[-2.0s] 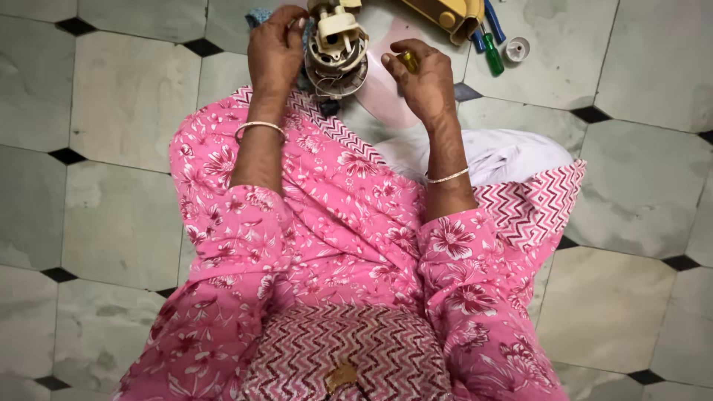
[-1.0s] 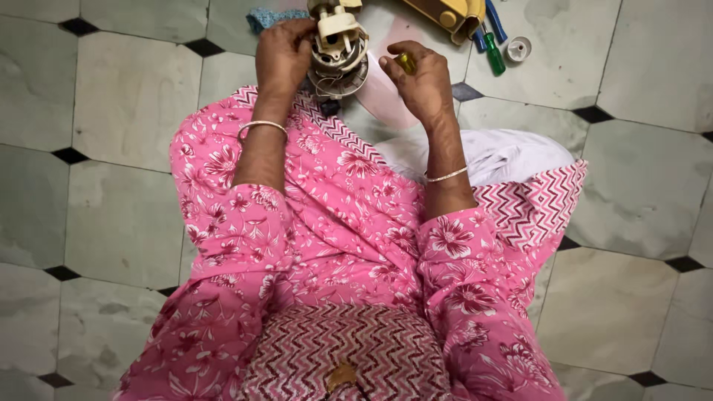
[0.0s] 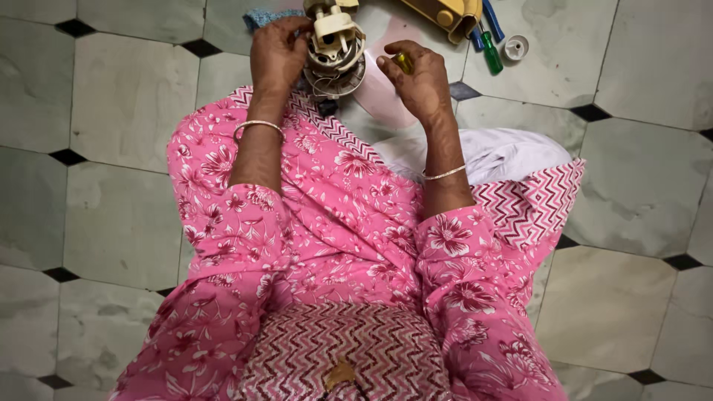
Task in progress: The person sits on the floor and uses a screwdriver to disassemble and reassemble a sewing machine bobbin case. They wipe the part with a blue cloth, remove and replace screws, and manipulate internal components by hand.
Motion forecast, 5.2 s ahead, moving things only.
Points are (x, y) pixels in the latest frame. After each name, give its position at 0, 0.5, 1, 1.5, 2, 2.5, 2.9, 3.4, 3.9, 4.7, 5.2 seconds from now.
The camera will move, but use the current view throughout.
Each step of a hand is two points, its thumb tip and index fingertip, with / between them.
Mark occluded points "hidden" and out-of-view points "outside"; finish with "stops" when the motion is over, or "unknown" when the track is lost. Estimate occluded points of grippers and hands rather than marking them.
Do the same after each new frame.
yellow-handled screwdriver: (402, 62) (470, 41) (466, 37) (346, 24) (356, 29) (347, 7) (369, 18) (364, 7) outside (374, 16) (357, 45)
left hand: (307, 33)/(307, 22) (307, 31)/(307, 19) (308, 20)/(303, 10) (308, 18)/(304, 13) outside/(256, 15) (311, 30)/(315, 36) (315, 10)/(307, 46) (318, 9)/(299, 42) (318, 6)/(304, 33) (320, 12)/(314, 36) (315, 9)/(299, 40)
right hand: (380, 60)/(390, 50) (443, 33)/(449, 25) (438, 33)/(447, 15) (317, 33)/(338, 2) (325, 29)/outside (324, 24)/outside (345, 11)/(345, 25) (337, 3)/(339, 11) outside/(348, 3) (350, 12)/(353, 27) (337, 29)/(351, 14)

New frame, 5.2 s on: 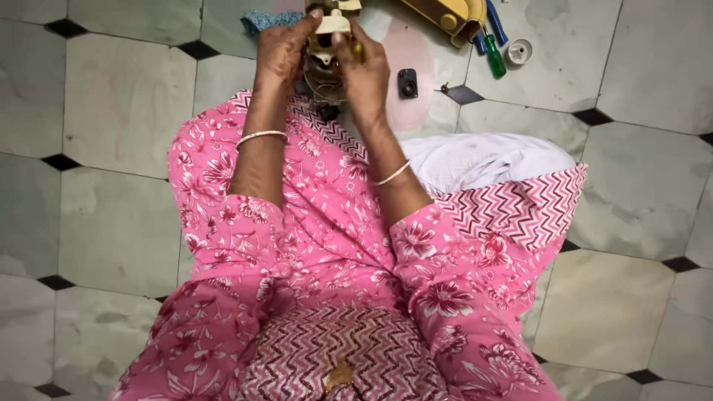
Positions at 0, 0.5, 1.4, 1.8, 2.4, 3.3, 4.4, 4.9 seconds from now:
yellow-handled screwdriver: (358, 51) (341, 76) (313, 99) (391, 71) (383, 82) (382, 43) (346, 53) (344, 52)
cream plastic gear housing: (331, 28) (325, 35) (307, 20) (304, 25) (307, 26) (267, 24) (272, 20) (274, 22)
round metal motor with wires: (325, 67) (324, 61) (332, 57) (334, 60) (334, 64) (323, 51) stops
yellow plastic appliance stand: (446, 13) (449, 10) (455, 37) (460, 42) (459, 41) (446, 35) stops
left hand: (316, 15)/(300, 46) (313, 16)/(298, 32) (324, 33)/(287, 23) (315, 29)/(310, 30) (321, 27)/(290, 36) (234, 10)/(271, 33) (231, 17)/(274, 42) (234, 16)/(276, 43)
right hand: (338, 36)/(352, 20) (326, 64)/(341, 31) (313, 107)/(302, 87) (376, 54)/(372, 51) (398, 42)/(386, 46) (407, 35)/(392, 32) (345, 61)/(346, 39) (344, 58)/(347, 44)

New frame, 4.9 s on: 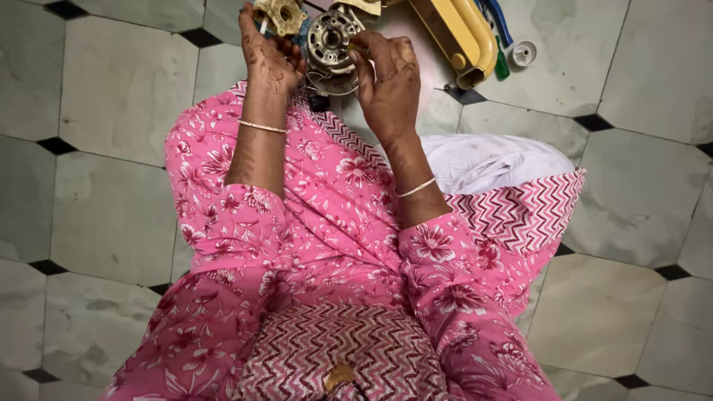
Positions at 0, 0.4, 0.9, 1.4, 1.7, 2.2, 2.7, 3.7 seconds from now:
yellow-handled screwdriver: (354, 47) (371, 47) (362, 53) (353, 58) (349, 61) (366, 56) (336, 74) (374, 44)
right hand: (354, 53)/(358, 38) (365, 48)/(370, 34) (351, 56)/(352, 28) (348, 71)/(336, 54) (357, 67)/(349, 48) (351, 56)/(354, 46) (337, 80)/(327, 53) (374, 42)/(376, 34)

